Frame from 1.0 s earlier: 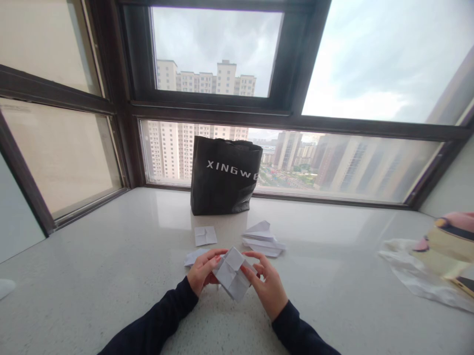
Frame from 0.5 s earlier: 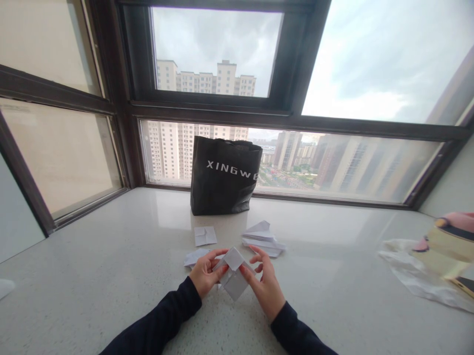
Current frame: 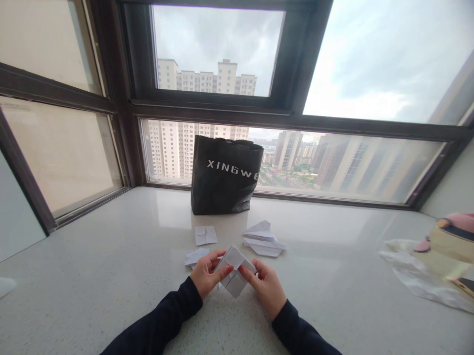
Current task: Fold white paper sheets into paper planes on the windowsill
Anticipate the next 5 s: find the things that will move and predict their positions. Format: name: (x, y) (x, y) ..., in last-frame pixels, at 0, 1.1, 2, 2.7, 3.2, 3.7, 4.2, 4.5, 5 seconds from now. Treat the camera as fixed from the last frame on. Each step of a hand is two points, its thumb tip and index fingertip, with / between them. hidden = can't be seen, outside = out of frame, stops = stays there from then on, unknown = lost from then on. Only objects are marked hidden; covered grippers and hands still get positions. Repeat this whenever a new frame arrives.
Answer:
folded white paper square: (235, 271) (235, 275) (238, 284) (232, 270) (232, 274) (234, 271) (235, 271) (233, 270) (251, 278)
folded white paper square: (206, 236) (207, 236) (234, 265) hidden hidden hidden hidden hidden hidden
left hand: (233, 270)/(233, 255) (208, 251)/(212, 249) (231, 271)/(224, 248) (231, 277)/(228, 264) (236, 288)/(233, 258) (229, 274)/(235, 262) (232, 283)/(236, 262) (228, 280)/(235, 262) (239, 292)/(235, 252)
right hand: (240, 267)/(247, 278) (242, 267)/(247, 279) (241, 271)/(242, 281) (247, 266)/(242, 252) (244, 267)/(241, 270) (240, 270)/(241, 264) (240, 271)/(238, 275) (238, 273)/(234, 273) (259, 273)/(270, 285)

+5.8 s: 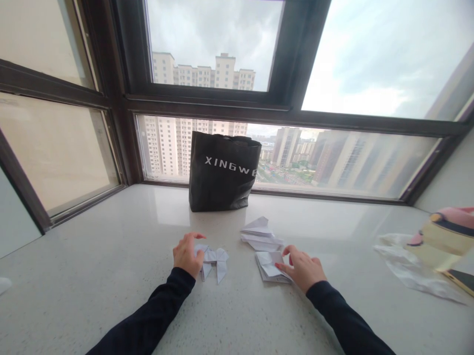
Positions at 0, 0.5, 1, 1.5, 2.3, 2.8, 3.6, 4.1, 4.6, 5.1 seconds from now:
V-shaped folded white paper: (220, 263) (218, 260) (232, 280) (238, 268) (233, 283) (239, 287) (240, 287) (239, 286) (238, 279) (242, 262)
V-shaped folded white paper: (207, 265) (207, 265) (207, 265) (207, 254) (220, 258) hidden hidden hidden hidden hidden
V-shaped folded white paper: (200, 249) (200, 249) (200, 249) (200, 249) (200, 249) (200, 249) (200, 249) (200, 249) (199, 257) (211, 252)
left hand: (199, 253)/(204, 240) (225, 268)/(222, 252) (235, 286)/(240, 276) (208, 257)/(209, 249) (223, 255)/(223, 242) (236, 271)/(241, 268) (240, 278)/(246, 271) (233, 275)/(238, 259) (199, 249)/(193, 242) (211, 241)/(212, 250)
right hand: (279, 262)/(285, 260) (280, 246)/(290, 242) (241, 280)/(236, 275) (248, 271)/(247, 267) (249, 282)/(246, 260) (249, 278)/(248, 258) (249, 276)/(249, 255) (246, 277)/(240, 270) (248, 275)/(245, 273) (251, 272)/(254, 276)

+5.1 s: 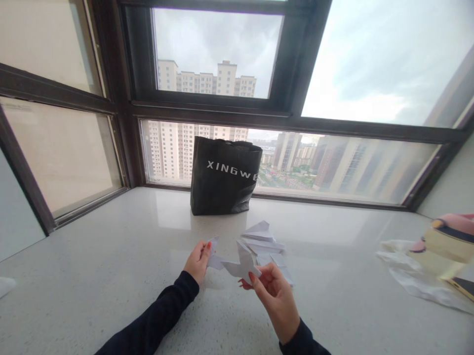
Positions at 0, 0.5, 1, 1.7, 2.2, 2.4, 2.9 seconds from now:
V-shaped folded white paper: (244, 264) (244, 264) (250, 262) (247, 264) (241, 274) (243, 284) (289, 310)
V-shaped folded white paper: (213, 254) (230, 257) (231, 257) hidden hidden hidden hidden
left hand: (213, 244)/(213, 253) (238, 271)/(233, 258) (234, 267)/(229, 257) (240, 276)/(239, 266) (238, 279)/(237, 262) (239, 279)/(240, 277) (233, 267)/(237, 265)
right hand: (252, 276)/(255, 280) (250, 274)/(254, 279) (252, 272)/(258, 283) (246, 277)/(251, 268) (242, 281)/(249, 288) (241, 287)/(249, 295) (292, 323)/(293, 321)

